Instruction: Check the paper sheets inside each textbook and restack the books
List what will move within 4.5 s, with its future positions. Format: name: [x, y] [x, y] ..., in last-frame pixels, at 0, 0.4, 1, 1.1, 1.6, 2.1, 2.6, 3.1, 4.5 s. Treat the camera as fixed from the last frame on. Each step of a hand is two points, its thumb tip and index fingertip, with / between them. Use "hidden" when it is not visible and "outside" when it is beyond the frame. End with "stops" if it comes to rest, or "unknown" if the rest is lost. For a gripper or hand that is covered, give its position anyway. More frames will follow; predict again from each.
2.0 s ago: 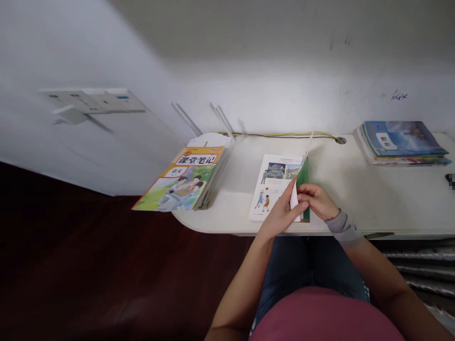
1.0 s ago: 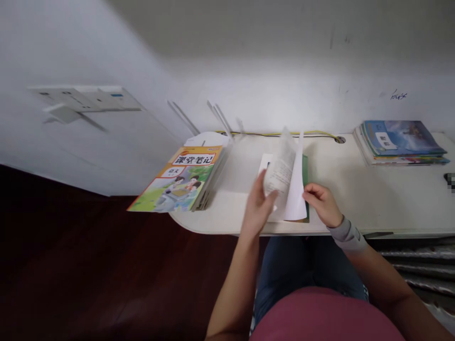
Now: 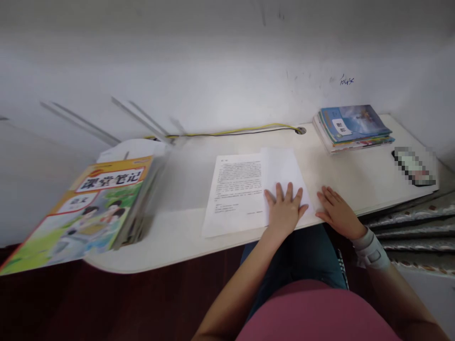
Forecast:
green biology textbook with monkey cover: [260, 190] [264, 189] [266, 192] [266, 192] [265, 193] [269, 192] [265, 190] [267, 190] [269, 187]
left hand: [308, 206]/[303, 189] [317, 207]/[312, 189] [316, 211]/[317, 197] [312, 205]/[314, 195] [309, 170]/[309, 155] [285, 187]/[279, 166] [294, 201]/[284, 179] [291, 198]/[284, 176] [217, 193]/[219, 186]
right hand: [316, 214]/[317, 194] [317, 214]/[318, 191] [315, 216]/[315, 194] [314, 215]/[315, 194] [313, 215]/[314, 195] [318, 205]/[317, 189] [319, 196]/[321, 177] [299, 212]/[298, 191] [284, 210]/[295, 182]

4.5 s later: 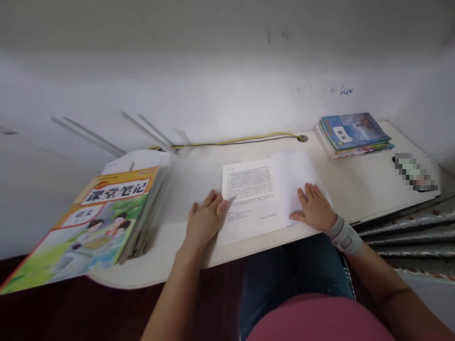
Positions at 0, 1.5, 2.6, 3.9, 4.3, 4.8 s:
green biology textbook with monkey cover: [274, 195] [281, 186] [283, 193] [281, 195] [286, 194] [322, 184]
left hand: [223, 203]/[224, 196] [218, 213]/[225, 199] [248, 218]/[235, 200] [230, 214]/[230, 210] [237, 187]/[239, 193] [284, 164]/[288, 156]
right hand: [290, 218]/[300, 190] [300, 197]/[299, 187] [292, 181]/[295, 170] [294, 222]/[299, 201] [298, 216]/[297, 197] [353, 169]/[325, 170]

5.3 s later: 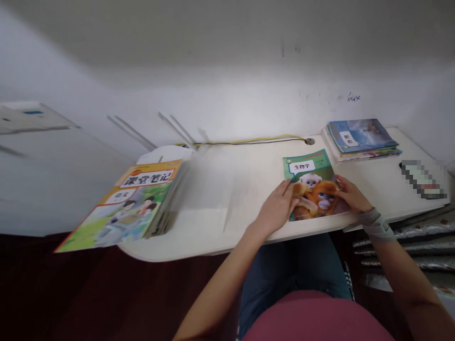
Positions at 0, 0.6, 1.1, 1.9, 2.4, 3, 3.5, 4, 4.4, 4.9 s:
green biology textbook with monkey cover: [314, 187] [315, 187] [316, 188] [308, 188] [303, 190] [307, 192] [306, 194] [306, 194] [303, 195] [301, 194]
left hand: [293, 199]/[289, 183] [298, 203]/[288, 188] [298, 203]/[288, 188] [266, 199]/[262, 185] [263, 198]/[259, 184] [264, 196]/[259, 185] [265, 195]/[257, 183] [268, 200]/[263, 186] [266, 199]/[264, 193] [242, 198]/[237, 185]
right hand: [332, 191]/[332, 176] [341, 182]/[335, 182] [341, 183]/[333, 182] [282, 207]/[277, 193] [265, 211]/[263, 201] [276, 167]/[278, 157] [274, 167]/[275, 163] [271, 174]/[270, 170] [270, 165]/[268, 159] [282, 200]/[284, 179]

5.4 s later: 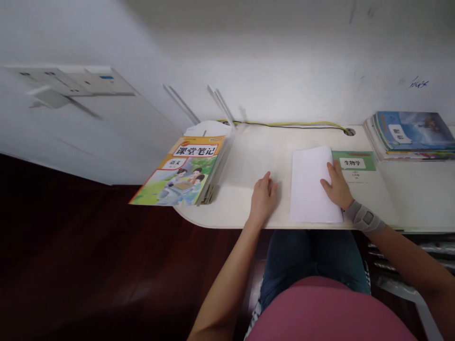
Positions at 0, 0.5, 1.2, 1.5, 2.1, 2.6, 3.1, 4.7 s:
green biology textbook with monkey cover: [338, 186] [335, 186] [333, 185] [333, 186] [332, 186] [328, 186] [324, 185] [343, 181]
left hand: [275, 185]/[271, 173] [274, 186]/[270, 174] [274, 186]/[271, 174] [271, 186]/[269, 175] [291, 197]/[289, 182] [335, 205]/[334, 191] [331, 205]/[329, 188] [330, 160]/[320, 147]
right hand: [322, 181]/[326, 164] [317, 185]/[317, 167] [314, 185]/[316, 166] [315, 185]/[318, 165] [307, 188]/[312, 168] [310, 161]/[315, 147] [309, 164]/[315, 149] [380, 179]/[376, 175]

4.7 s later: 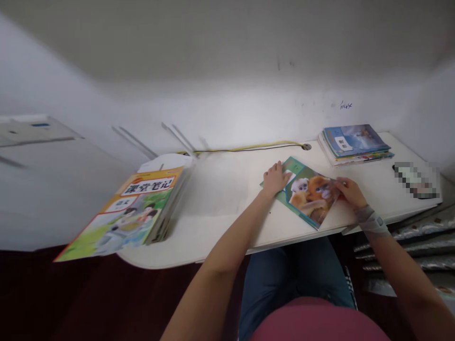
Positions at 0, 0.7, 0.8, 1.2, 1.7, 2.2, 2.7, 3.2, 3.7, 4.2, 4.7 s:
green biology textbook with monkey cover: [306, 191] [304, 197] [303, 195] [299, 193] stops
left hand: [291, 174]/[282, 164] [274, 167]/[273, 169] [270, 167]/[269, 167] [285, 172]/[284, 167] [304, 186]/[295, 172] [284, 178]/[280, 170] [266, 178]/[267, 179] [275, 173]/[272, 169] [270, 170]/[269, 168] [268, 172]/[265, 171] [271, 167]/[266, 174]
right hand: [334, 183]/[333, 180] [327, 171]/[324, 173] [323, 169]/[320, 171] [316, 167]/[312, 168] [295, 173]/[291, 169] [301, 179]/[300, 171] [309, 178]/[307, 170] [310, 176]/[308, 170] [317, 161]/[315, 162] [323, 161]/[322, 161] [322, 160]/[326, 168]

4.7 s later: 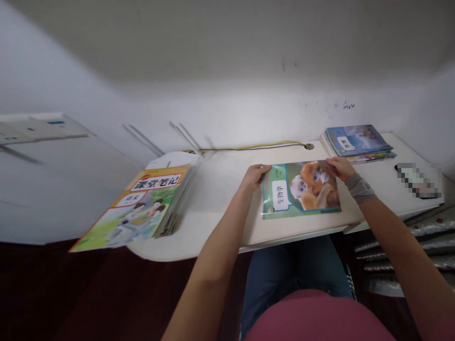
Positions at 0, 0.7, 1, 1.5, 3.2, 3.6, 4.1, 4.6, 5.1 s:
green biology textbook with monkey cover: [300, 189] [300, 192] [301, 193] [303, 192] [358, 137] stops
clear plastic book cover sheet: hidden hidden hidden hidden [227, 187] [227, 187] [221, 190] [260, 161] [277, 198]
left hand: [274, 165]/[269, 172] [292, 176]/[294, 171] [280, 173]/[278, 172] [276, 168]/[272, 175] unknown
right hand: [324, 159]/[328, 167] [297, 180]/[294, 172] [317, 178]/[317, 167] [316, 178]/[317, 168] [321, 173]/[316, 172] [321, 175]/[317, 173] [322, 176]/[319, 173] [277, 209]/[278, 184] [311, 213]/[307, 200]

